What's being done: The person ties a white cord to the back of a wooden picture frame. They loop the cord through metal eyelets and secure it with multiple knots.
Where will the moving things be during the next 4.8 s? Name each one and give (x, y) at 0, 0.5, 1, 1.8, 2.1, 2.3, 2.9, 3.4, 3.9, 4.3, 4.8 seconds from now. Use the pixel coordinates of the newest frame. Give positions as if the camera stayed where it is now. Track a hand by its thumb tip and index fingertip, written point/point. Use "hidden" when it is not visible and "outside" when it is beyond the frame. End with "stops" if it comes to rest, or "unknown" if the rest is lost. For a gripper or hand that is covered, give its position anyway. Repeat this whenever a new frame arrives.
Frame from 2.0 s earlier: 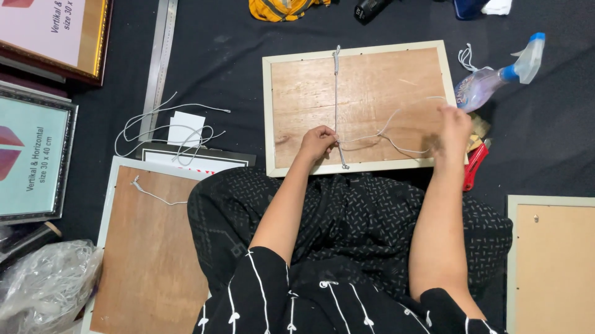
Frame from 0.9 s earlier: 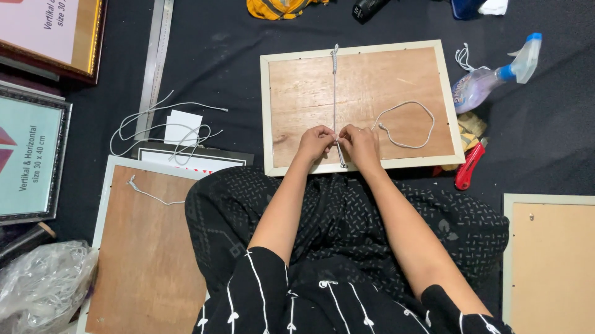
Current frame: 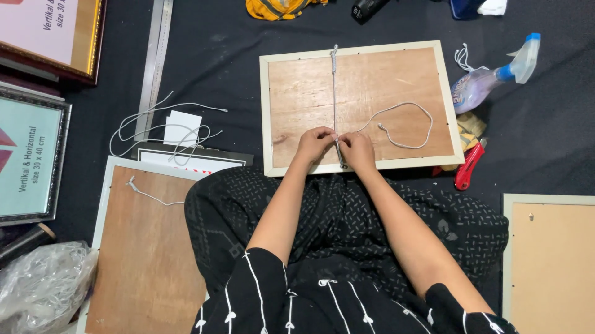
right hand: (339, 142)/(339, 141) (334, 150)/(336, 145) (334, 146)/(337, 146) (373, 120)/(373, 128) (390, 112)/(390, 119) (382, 116)/(384, 123) (412, 130)/(414, 126) (420, 107)/(420, 102) (366, 132)/(366, 119) (340, 143)/(341, 142) (339, 143)/(341, 141)

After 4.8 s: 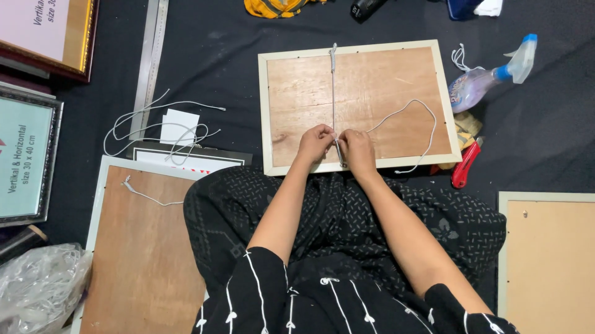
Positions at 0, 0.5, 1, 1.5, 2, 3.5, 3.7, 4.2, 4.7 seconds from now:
right hand: (340, 141)/(342, 140) (339, 143)/(334, 141) (331, 154)/(337, 146) (334, 146)/(337, 143) (332, 148)/(338, 146) (393, 141)/(400, 141) (404, 139)/(408, 137) (402, 124)/(404, 110) (340, 147)/(341, 144)

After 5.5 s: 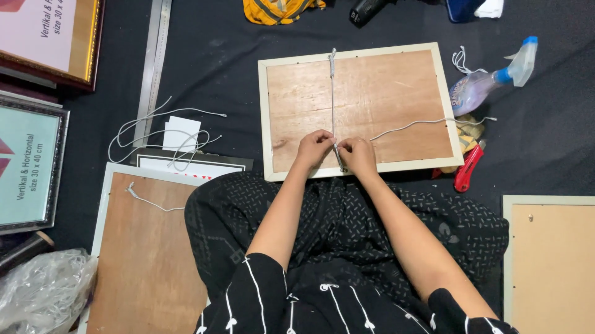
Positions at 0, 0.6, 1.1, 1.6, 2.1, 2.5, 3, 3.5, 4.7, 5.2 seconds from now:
right hand: (339, 148)/(339, 147) (337, 153)/(332, 148) (336, 155)/(332, 149) (333, 156)/(331, 150) (331, 158)/(335, 151) (338, 151)/(341, 152) (341, 140)/(342, 147) (409, 107)/(404, 116) (339, 152)/(338, 145) (340, 149)/(340, 145)

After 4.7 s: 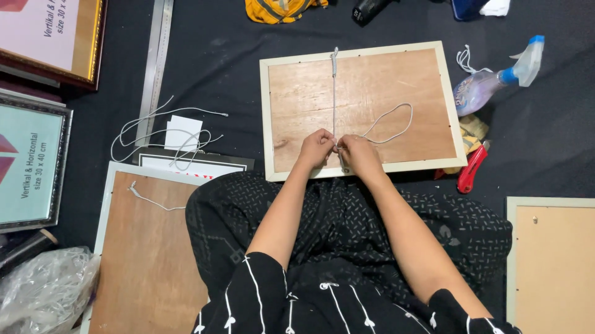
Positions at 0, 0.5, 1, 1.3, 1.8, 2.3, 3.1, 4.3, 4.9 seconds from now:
left hand: (335, 142)/(336, 141) (335, 143)/(336, 142) (335, 141)/(336, 140) (333, 141)/(335, 139) (331, 143)/(333, 141) (323, 161)/(326, 149) (330, 157)/(333, 148) (342, 145)/(344, 145) (339, 146)/(341, 145)

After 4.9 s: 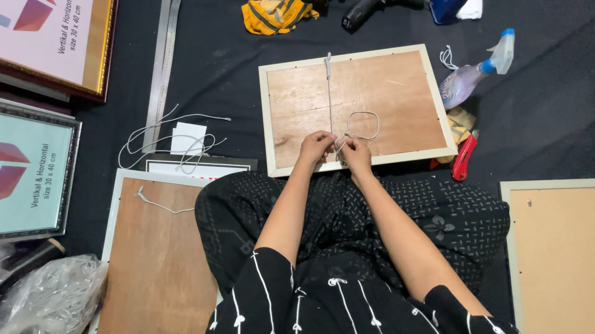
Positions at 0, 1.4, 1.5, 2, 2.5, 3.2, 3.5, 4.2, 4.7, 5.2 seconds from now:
left hand: (334, 138)/(336, 138) (330, 138)/(333, 138) (331, 137)/(333, 138) (330, 138)/(332, 138) (329, 137)/(331, 137) (329, 136)/(331, 137) (329, 136)/(331, 137) (329, 136)/(330, 136) (330, 151)/(336, 132) (325, 136)/(328, 129)
right hand: (336, 141)/(339, 144) (394, 113)/(388, 121) (409, 102)/(403, 111) (375, 132)/(387, 110) (333, 143)/(335, 141) (334, 140)/(335, 139) (333, 141)/(335, 140) (336, 144)/(333, 143) (336, 143)/(335, 139) (333, 147)/(335, 144)

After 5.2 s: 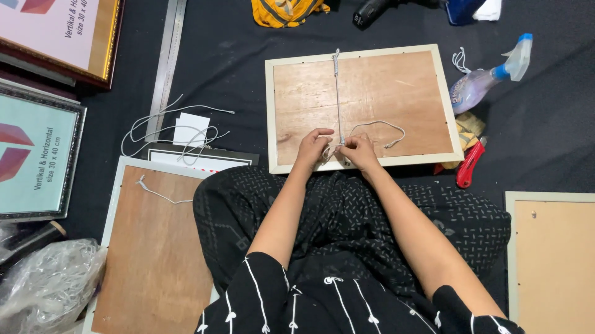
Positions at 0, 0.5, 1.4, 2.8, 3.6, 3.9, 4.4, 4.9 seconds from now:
right hand: (338, 149)/(340, 146) (338, 145)/(340, 145) (358, 128)/(357, 126) (344, 141)/(343, 137) (343, 146)/(347, 145) (340, 147)/(341, 146) (333, 159)/(339, 151) (336, 155)/(343, 151)

